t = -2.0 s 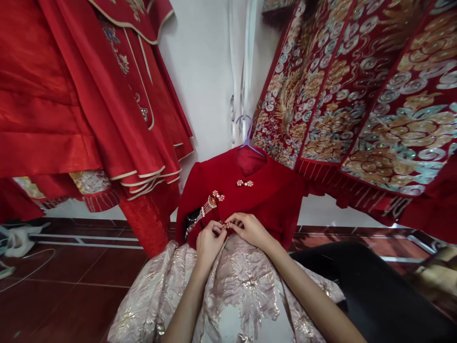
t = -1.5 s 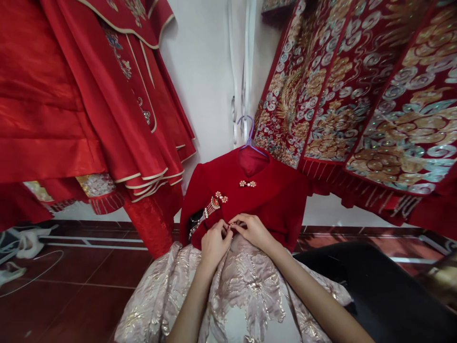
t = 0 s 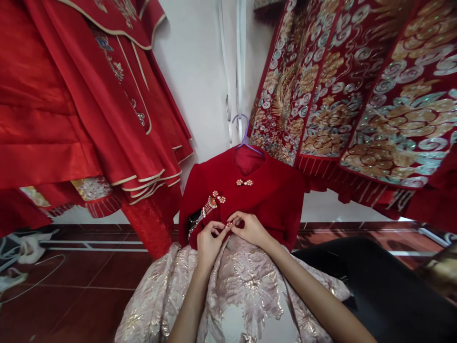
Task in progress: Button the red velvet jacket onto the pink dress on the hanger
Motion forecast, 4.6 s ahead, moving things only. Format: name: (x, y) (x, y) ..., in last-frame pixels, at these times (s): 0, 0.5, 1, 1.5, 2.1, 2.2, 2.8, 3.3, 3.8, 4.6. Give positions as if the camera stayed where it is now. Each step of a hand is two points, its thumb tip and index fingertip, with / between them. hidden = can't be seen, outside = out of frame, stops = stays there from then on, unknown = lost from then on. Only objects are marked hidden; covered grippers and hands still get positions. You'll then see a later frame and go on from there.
left hand: (227, 228)/(224, 228) (229, 229)/(226, 229) (219, 195)/(222, 196) (221, 196)/(222, 195) (216, 198)/(217, 195) (215, 198)/(217, 196) (218, 198)/(218, 196) (222, 193)/(227, 196) (244, 183)/(246, 178) (248, 186)/(250, 187)
right hand: (232, 226)/(228, 222) (231, 227)/(228, 224) (239, 223)/(236, 221) (231, 229)/(227, 227) (230, 227)/(227, 224) (230, 228)/(227, 225) (230, 229)/(227, 225) (245, 220)/(242, 218) (268, 226)/(265, 223) (274, 231)/(271, 229)

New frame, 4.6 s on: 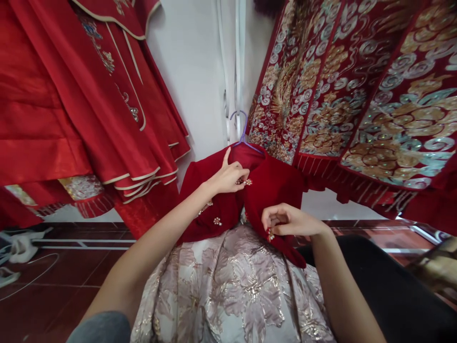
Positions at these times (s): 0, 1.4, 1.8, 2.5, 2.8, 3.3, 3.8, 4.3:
red velvet jacket: (241, 195) (244, 172) (241, 178) (194, 216) stops
pink floral brocade dress: (237, 284) (236, 268) (234, 265) (236, 260) stops
left hand: (246, 186)/(248, 187) (212, 171)/(206, 167) (201, 168)/(195, 169) (205, 197)/(208, 197) (211, 196)/(213, 190) (191, 174)/(196, 164) (213, 174)/(216, 178) (214, 179)/(218, 182)
right hand: (271, 233)/(268, 231) (279, 173)/(291, 165) (279, 176)/(283, 171) (292, 211)/(296, 211) (295, 223)/(291, 215) (349, 201)/(341, 196) (319, 195)/(320, 185) (289, 167)/(289, 152)

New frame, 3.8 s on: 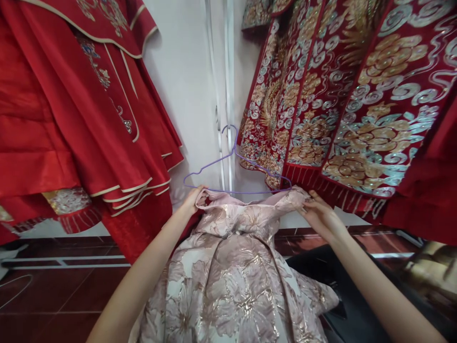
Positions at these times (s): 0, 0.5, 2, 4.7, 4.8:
left hand: (206, 184)/(208, 188) (207, 188)/(211, 191) (201, 173)/(197, 175) unknown
right hand: (306, 203)/(307, 193) (277, 177)/(276, 163) (273, 177)/(274, 172) (275, 191)/(281, 189) (278, 191)/(283, 189)

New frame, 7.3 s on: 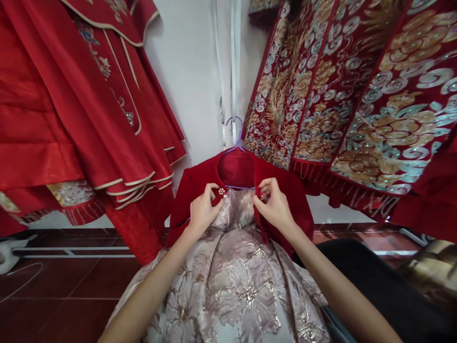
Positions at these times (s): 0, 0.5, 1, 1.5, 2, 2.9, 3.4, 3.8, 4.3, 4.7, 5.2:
red velvet jacket: (239, 183) (234, 193) (235, 195) stops
left hand: (222, 200)/(217, 190) (229, 192)/(228, 185) (230, 194)/(233, 189) (229, 193)/(233, 188) (237, 193)/(234, 192) (237, 194)/(237, 194) (236, 195)/(236, 193) (238, 193)/(236, 196) (237, 194)/(236, 194) (238, 192)/(236, 196) (221, 193)/(225, 191)
right hand: (253, 195)/(260, 189) (238, 195)/(242, 192) (239, 190)/(237, 187) (239, 191)/(237, 188) (241, 189)/(239, 186) (238, 190)/(240, 185) (239, 191)/(241, 186) (241, 191)/(243, 185) (241, 192)/(244, 186) (242, 192)/(245, 187) (239, 211)/(245, 191)

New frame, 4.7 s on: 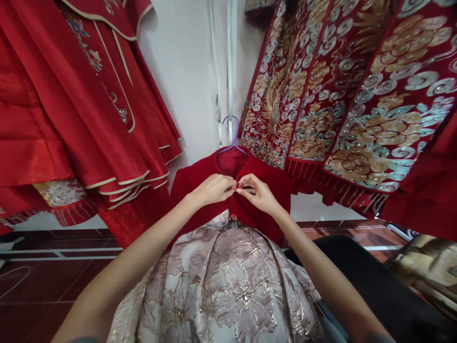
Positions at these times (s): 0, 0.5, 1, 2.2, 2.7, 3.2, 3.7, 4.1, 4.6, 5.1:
left hand: (234, 191)/(233, 195) (217, 192)/(221, 190) (221, 225)/(220, 223) (206, 207)/(198, 202) (204, 204)/(200, 203) (204, 201)/(205, 201) (207, 205)/(206, 202) (190, 226)/(192, 222) (205, 247)/(209, 231) (204, 238)/(204, 236)
right hand: (239, 191)/(241, 186) (235, 210)/(241, 190) (235, 223)/(238, 220) (214, 204)/(209, 199) (215, 205)/(211, 201) (212, 203)/(208, 199) (210, 202)/(207, 200) (240, 212)/(233, 207) (239, 222)/(233, 215) (232, 226)/(233, 226)

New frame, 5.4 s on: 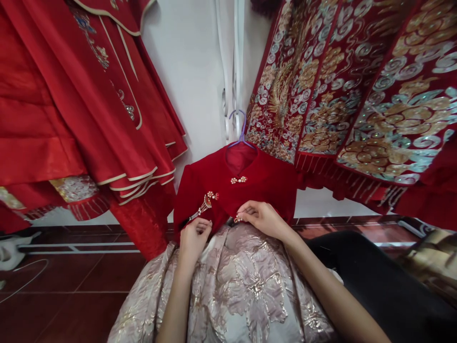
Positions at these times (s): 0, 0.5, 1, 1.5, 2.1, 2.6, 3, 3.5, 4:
left hand: (210, 226)/(211, 226) (214, 226)/(213, 222) (213, 226)/(214, 224) (214, 228)/(212, 223) (215, 227)/(213, 226) (210, 203)/(213, 203) (215, 198)/(216, 197) (216, 198)/(216, 194) (209, 197)/(215, 195)
right hand: (239, 214)/(238, 215) (218, 222)/(215, 220) (217, 221)/(215, 220) (226, 221)/(222, 220) (225, 226)/(218, 223) (231, 223)/(228, 221) (241, 213)/(242, 215) (238, 218)/(241, 219) (240, 217)/(243, 220)

